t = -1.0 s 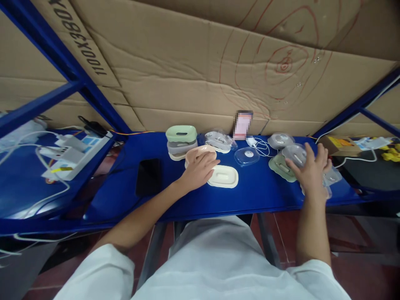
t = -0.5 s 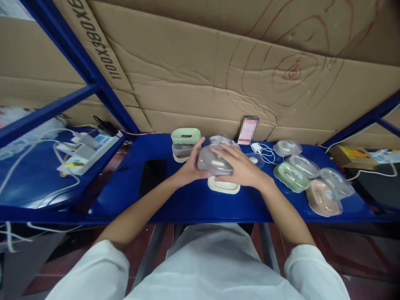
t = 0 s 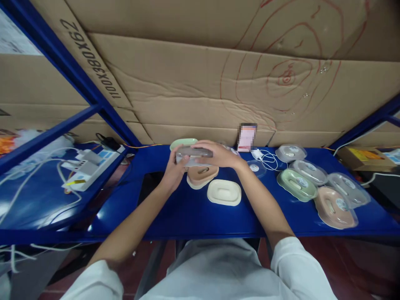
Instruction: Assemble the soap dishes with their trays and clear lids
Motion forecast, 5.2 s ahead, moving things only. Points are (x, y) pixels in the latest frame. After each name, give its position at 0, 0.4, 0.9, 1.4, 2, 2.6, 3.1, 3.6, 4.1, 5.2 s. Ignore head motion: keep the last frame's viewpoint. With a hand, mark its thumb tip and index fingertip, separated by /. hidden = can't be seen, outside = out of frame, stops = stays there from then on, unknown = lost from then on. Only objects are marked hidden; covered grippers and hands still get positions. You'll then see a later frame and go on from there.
grey soap dish body: (194, 158) (193, 155) (189, 156) (210, 144) (212, 151) (214, 159) (214, 159) hidden hidden hidden
clear soap dish lid: (194, 152) (212, 141) (213, 160) stops
cream soap dish tray: hidden hidden hidden (196, 159) (202, 146) (209, 148) stops
green soap dish body: (297, 186) (297, 186) (297, 186) (297, 186) (297, 186) (282, 181) (280, 193) (188, 164) (189, 158) (233, 163)
clear soap dish lid: (298, 182) (298, 182) (298, 182) (298, 182) (298, 182) (285, 176) (285, 191) (205, 152) (213, 140) (206, 140)
left hand: (187, 156)/(184, 146) (191, 157)/(181, 144) (189, 158)/(181, 145) (195, 160)/(185, 146) (195, 161)/(184, 144) (197, 164)/(195, 153) (209, 179)/(212, 167) (196, 165)/(192, 145) (190, 156)/(185, 144) (218, 187)/(219, 177)
right hand: (196, 157)/(190, 147) (211, 141)/(210, 134) (189, 162)/(185, 158) (209, 146)/(208, 145) (206, 155)/(203, 151) (273, 173)/(279, 159) (275, 200)/(292, 184) (207, 156)/(211, 144) (212, 141)/(215, 132) (248, 172)/(246, 167)

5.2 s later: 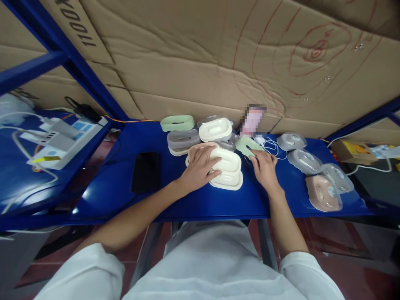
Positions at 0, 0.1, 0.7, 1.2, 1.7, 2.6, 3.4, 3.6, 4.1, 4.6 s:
green soap dish body: (249, 148) (247, 145) (267, 156) stops
pink soap dish body: (323, 194) (323, 194) (280, 182) (176, 124) (200, 143) (246, 136) (260, 145) stops
clear soap dish lid: (326, 191) (326, 191) (285, 182) (228, 157) (229, 157) stops
grey soap dish body: (305, 163) (305, 163) (305, 163) (305, 163) (305, 163) (305, 163) (301, 165) (300, 167) (223, 167) (218, 158)
clear soap dish lid: (306, 159) (306, 159) (306, 159) (306, 159) (306, 159) (306, 159) (302, 162) (303, 165) (225, 161) (247, 139)
left hand: (221, 171)/(222, 161) (223, 176)/(226, 162) (231, 194)/(237, 165) (182, 142)/(161, 109) (206, 160)/(194, 127) (208, 157)/(205, 144) (213, 164)/(218, 160) (220, 174)/(229, 163) (224, 188)/(214, 144) (220, 176)/(209, 139)
right hand: (252, 158)/(249, 153) (256, 157)/(253, 149) (275, 195)/(293, 175) (223, 165)/(227, 141) (210, 165)/(205, 143) (250, 140)/(248, 138) (293, 172)/(307, 164) (296, 170)/(307, 163) (227, 185)/(231, 158) (244, 147)/(249, 136)

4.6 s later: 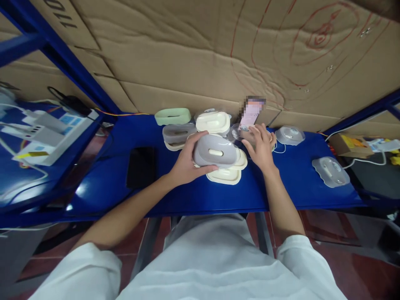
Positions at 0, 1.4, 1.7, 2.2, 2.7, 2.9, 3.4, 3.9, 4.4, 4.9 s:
grey soap dish body: (216, 152) (247, 128) stops
cream soap dish tray: hidden (216, 147) (246, 122) stops
grey soap dish body: (290, 137) (290, 137) (290, 137) (283, 136) (288, 141) (289, 142) (298, 122) (209, 137) (209, 130) (208, 132)
clear soap dish lid: (291, 133) (291, 133) (291, 133) (284, 133) (289, 138) (289, 138) (303, 122) (213, 128) (246, 107) (245, 117)
left hand: (217, 171)/(206, 133) (215, 164)/(210, 145) (212, 159)/(209, 138) (212, 159)/(216, 152) (213, 161)/(217, 160) (212, 161)/(217, 161) (217, 168)/(216, 141) (207, 168)/(193, 126) (207, 155)/(191, 122) (207, 153)/(192, 123)
right hand: (242, 142)/(247, 130) (220, 168)/(218, 158) (246, 138)/(245, 134) (283, 137)/(288, 127) (280, 144)/(291, 133) (282, 142)/(292, 135) (286, 134)/(309, 118) (217, 157)/(206, 134) (242, 115)/(243, 103) (240, 129)/(239, 112)

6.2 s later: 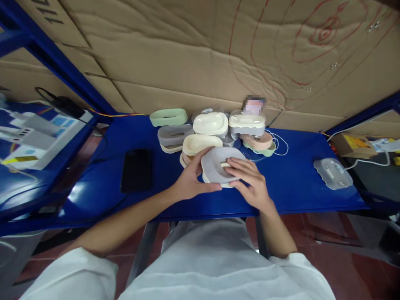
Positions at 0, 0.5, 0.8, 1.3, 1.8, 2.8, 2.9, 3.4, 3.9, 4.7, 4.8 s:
grey soap dish body: (223, 165) (249, 178) (247, 176) (264, 176) (269, 169) (275, 144) stops
cream soap dish tray: (216, 181) (235, 185) (234, 183) (252, 176) (262, 173) stops
grey soap dish body: (333, 174) (333, 174) (333, 174) (333, 174) (333, 174) (332, 173) (329, 173) (224, 192) (225, 189) (226, 183) (221, 177)
clear soap dish lid: (334, 172) (334, 172) (334, 172) (334, 172) (334, 172) (334, 171) (332, 171) (232, 193) (298, 150) (274, 134) (274, 134)
cream soap dish tray: hidden hidden hidden hidden hidden hidden hidden hidden (226, 189) (227, 183) (222, 177)
left hand: (221, 189)/(214, 148) (232, 208)/(233, 173) (233, 200)/(232, 179) (230, 198)/(234, 189) (224, 195)/(229, 198) (227, 199)/(232, 204) (227, 199)/(232, 203) (228, 230)/(225, 161) (227, 219)/(224, 165) (229, 211)/(223, 158) (227, 204)/(218, 154)
right hand: (229, 181)/(223, 169) (255, 197)/(248, 188) (248, 196)/(246, 187) (259, 189)/(261, 182) (273, 179)/(275, 175) (319, 176)/(347, 170) (320, 177)/(344, 172) (236, 215)/(249, 181) (286, 162)/(310, 151) (270, 166)/(267, 148) (242, 198)/(236, 174)

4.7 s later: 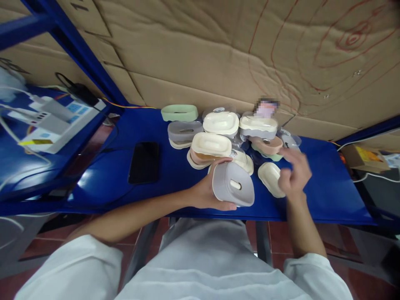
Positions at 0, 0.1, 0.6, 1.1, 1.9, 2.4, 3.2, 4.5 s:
pink soap dish body: (268, 146) (268, 146) (268, 146) (268, 146) (268, 146) (268, 146) (271, 141) (223, 201)
cream soap dish tray: (271, 178) (271, 178) (271, 178) (271, 178) (271, 178) (271, 178) (271, 178) (272, 193)
grey soap dish body: (234, 184) (229, 177) (314, 153) (290, 134) stops
cream soap dish tray: (236, 184) (232, 178) (231, 188) (230, 187) (295, 180) stops
left hand: (235, 213)/(232, 158) (234, 206)/(228, 154) (234, 216)/(235, 162) (234, 217)/(235, 164) (233, 210)/(240, 203) (224, 213)/(231, 207) (225, 209)/(230, 205) (205, 217)/(212, 215)
right hand: (280, 171)/(278, 152) (249, 201)/(245, 176) (314, 163)/(308, 158) (306, 147)/(302, 135) (290, 184)/(294, 177) (287, 183)/(292, 176) (275, 148)/(276, 136) (275, 211)/(271, 199)

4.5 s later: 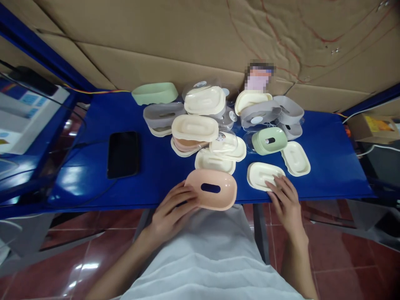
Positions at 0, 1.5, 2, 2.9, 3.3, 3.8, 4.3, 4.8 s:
pink soap dish body: (211, 189) (209, 189) (209, 188) (208, 189) (207, 189) (208, 188) (208, 194) (333, 157)
clear soap dish lid: (224, 142) (224, 142) (224, 142) (211, 184) (209, 186) (209, 185) (211, 192) (338, 154)
cream soap dish tray: (265, 177) (213, 204) (209, 187) hidden hidden hidden hidden hidden
left hand: (193, 206)/(198, 204) (201, 208)/(204, 209) (201, 205)/(208, 203) (203, 206)/(191, 179) (202, 205)/(195, 179) (201, 205)/(196, 179) (194, 212)/(190, 188) (192, 192)/(199, 182)
right hand: (269, 193)/(265, 182) (222, 206)/(223, 197) (228, 201)/(228, 187) (224, 200)/(219, 190) (219, 203)/(213, 197) (218, 203)/(210, 197) (220, 206)/(215, 194) (316, 161)/(347, 156)

